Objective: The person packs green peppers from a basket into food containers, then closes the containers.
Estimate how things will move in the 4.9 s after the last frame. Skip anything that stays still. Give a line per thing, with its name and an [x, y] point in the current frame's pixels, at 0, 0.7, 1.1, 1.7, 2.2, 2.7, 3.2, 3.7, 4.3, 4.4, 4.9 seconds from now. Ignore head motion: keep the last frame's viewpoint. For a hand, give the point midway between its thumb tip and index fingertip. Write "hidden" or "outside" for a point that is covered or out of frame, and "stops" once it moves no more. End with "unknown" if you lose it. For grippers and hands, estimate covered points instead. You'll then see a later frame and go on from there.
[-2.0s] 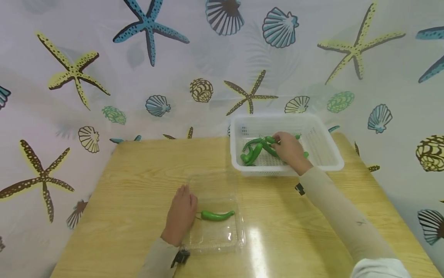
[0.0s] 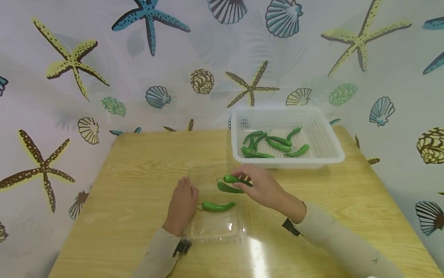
pair of green peppers: [232, 184] [222, 200] [216, 206] [213, 209] stops
right hand: [233, 179] [223, 198] [218, 203] [214, 205] [214, 205] [215, 207] [215, 205] [216, 204] [219, 202] stops

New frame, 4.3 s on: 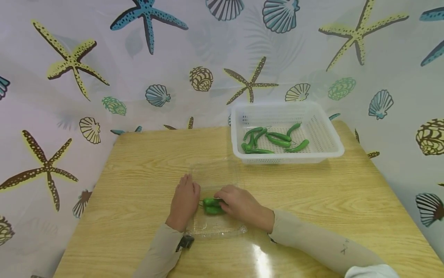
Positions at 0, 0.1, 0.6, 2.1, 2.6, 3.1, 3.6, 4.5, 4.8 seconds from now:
right hand: [220, 198] [220, 198] [221, 199] [238, 175] [257, 155] [288, 141] [298, 143] [295, 150] [295, 150]

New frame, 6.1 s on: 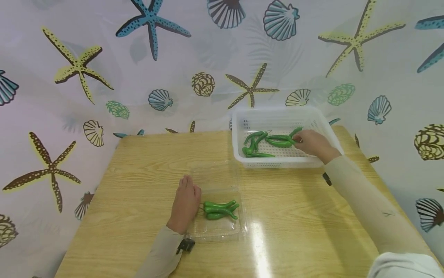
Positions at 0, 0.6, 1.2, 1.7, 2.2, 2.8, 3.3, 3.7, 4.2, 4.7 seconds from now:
curved green pepper: [296, 141] [279, 136] [264, 149] [249, 177] [236, 200] [222, 215] [217, 216] [216, 219] [213, 221] [212, 221]
right hand: [292, 143] [277, 138] [262, 150] [247, 177] [237, 198] [224, 212] [218, 214] [218, 216] [217, 219] [215, 221]

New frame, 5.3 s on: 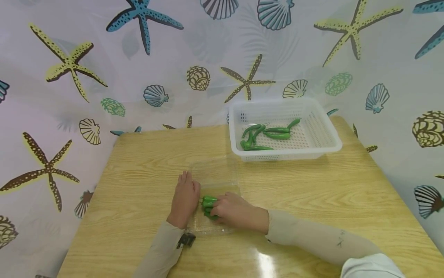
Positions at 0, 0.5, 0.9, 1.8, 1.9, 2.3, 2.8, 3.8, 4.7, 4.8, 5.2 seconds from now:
curved green pepper: [212, 216] [211, 216] [210, 214] [212, 214] [211, 214] [213, 216] [223, 216] stops
right hand: [218, 217] [217, 216] [217, 214] [218, 211] [218, 211] [218, 210] [225, 193] [251, 149] [264, 140] [264, 141] [263, 145]

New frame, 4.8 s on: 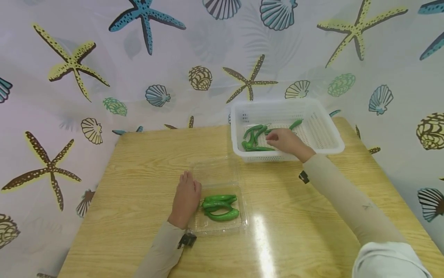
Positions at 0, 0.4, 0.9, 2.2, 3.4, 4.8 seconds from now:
long tapered green pepper: [260, 149] [260, 149] [258, 149] [260, 146] [263, 130] [233, 178]
right hand: [266, 142] [265, 146] [267, 148] [267, 146] [271, 134] [243, 178]

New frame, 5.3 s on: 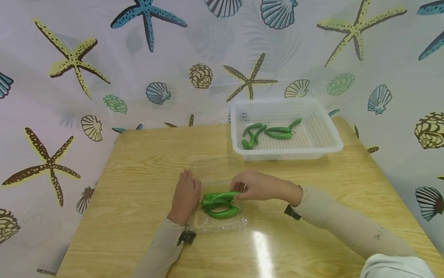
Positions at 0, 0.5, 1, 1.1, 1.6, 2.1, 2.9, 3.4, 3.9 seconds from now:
long tapered green pepper: [224, 195] [217, 210] [212, 218] [212, 219] [213, 224] stops
right hand: [235, 194] [228, 207] [223, 215] [223, 216] [223, 219] [223, 221] [223, 218] [223, 196] [239, 164]

